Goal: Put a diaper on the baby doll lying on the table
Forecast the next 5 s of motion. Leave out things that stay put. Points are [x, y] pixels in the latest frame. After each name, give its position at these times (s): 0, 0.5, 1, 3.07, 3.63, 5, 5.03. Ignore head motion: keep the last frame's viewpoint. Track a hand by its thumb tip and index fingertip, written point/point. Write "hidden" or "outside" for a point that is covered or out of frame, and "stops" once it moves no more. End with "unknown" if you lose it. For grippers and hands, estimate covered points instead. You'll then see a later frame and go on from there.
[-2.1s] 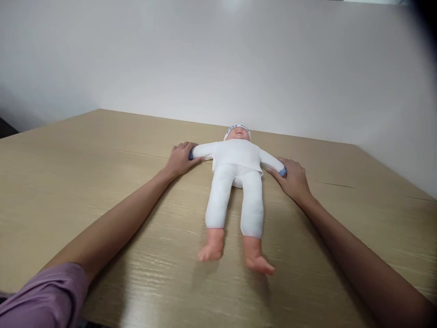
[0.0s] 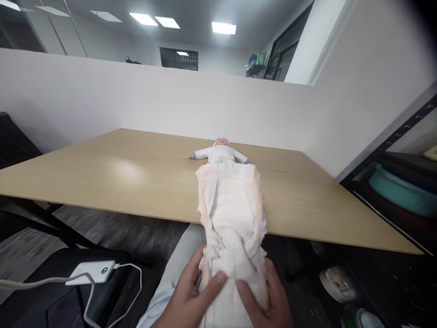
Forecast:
white disposable diaper: [232, 239] [221, 234] [218, 227] [220, 172] stops
left hand: [225, 272]/[224, 248] [214, 243]/[215, 239] [213, 250]/[213, 248] [233, 149]/[236, 144] [221, 169]/[226, 162] [215, 172]/[214, 175] [215, 170]/[214, 173]
right hand: [239, 290]/[244, 253] [229, 251]/[232, 246] [218, 222]/[218, 203] [222, 163]/[220, 165] unknown

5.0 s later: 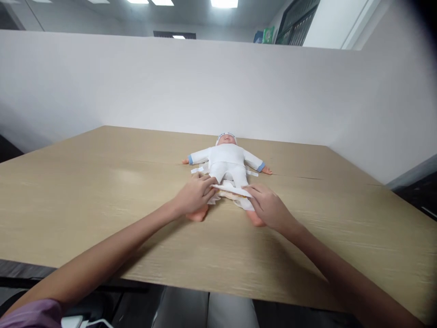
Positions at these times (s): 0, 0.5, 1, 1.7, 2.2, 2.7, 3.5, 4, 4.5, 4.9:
white disposable diaper: [229, 189] [227, 168] [225, 181] [227, 189] [226, 188] [227, 185] [224, 190] stops
left hand: [218, 188]/[216, 190] [223, 149]/[224, 152] [213, 160]/[212, 166] [245, 178]/[240, 171] [240, 179]/[238, 167] [228, 167]/[229, 161] [192, 180]/[187, 186] [201, 165]/[195, 164] [212, 160]/[211, 161] [211, 169]/[209, 167]
right hand: [249, 194]/[241, 193] [241, 152]/[236, 157] [243, 168]/[244, 169] [253, 184]/[262, 190] [235, 166]/[242, 174] [242, 186]/[236, 170] [209, 172]/[217, 173] [207, 176]/[218, 174] [213, 166]/[220, 173] [217, 166]/[223, 170]

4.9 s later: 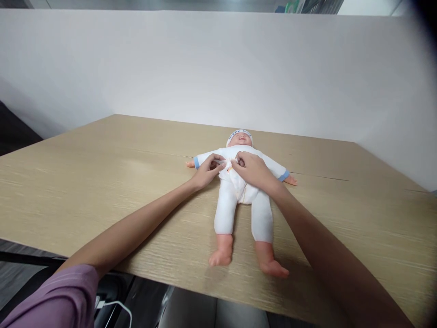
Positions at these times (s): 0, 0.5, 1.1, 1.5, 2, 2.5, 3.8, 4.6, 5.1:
left hand: [227, 164]/[224, 162] [238, 196]/[238, 197] [243, 201]/[231, 201] [240, 200]/[235, 198] [238, 201]/[231, 200] [237, 198]/[224, 185] [225, 181]/[220, 176] [260, 179]/[257, 164] [257, 179]/[255, 164]
right hand: [234, 162]/[242, 167] [245, 194]/[244, 192] [248, 206]/[251, 207] [246, 209]/[248, 203] [245, 209]/[249, 204] [253, 201]/[261, 194] [266, 191]/[270, 194] [272, 162]/[275, 172] [258, 170]/[255, 168]

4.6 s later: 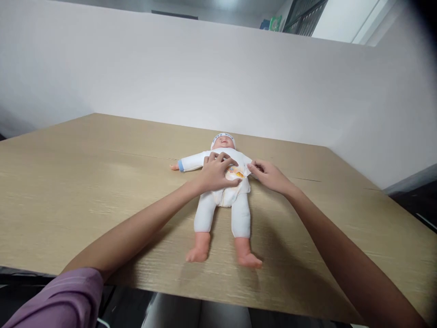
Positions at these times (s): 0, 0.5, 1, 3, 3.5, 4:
baby doll in white outfit: [225, 170] [225, 170] [224, 171] outside outside outside
white disposable diaper: [229, 189] [225, 190] outside stops
left hand: [239, 181]/[238, 167] [237, 181]/[236, 167] [214, 157]/[211, 147] unknown
right hand: [250, 165]/[253, 174] [237, 173]/[235, 171] [251, 179]/[247, 162] outside outside outside

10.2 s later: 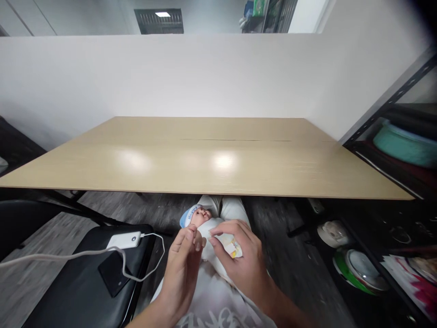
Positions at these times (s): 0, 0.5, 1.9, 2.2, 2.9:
white disposable diaper: [234, 250] hidden hidden hidden [243, 257]
left hand: [191, 230]/[194, 241] [199, 235]/[202, 245] [199, 233]/[202, 242] unknown
right hand: [214, 239]/[213, 237] [211, 239]/[204, 239] [211, 236]/[201, 233] [219, 229]/[212, 228] [243, 232]/[242, 237]

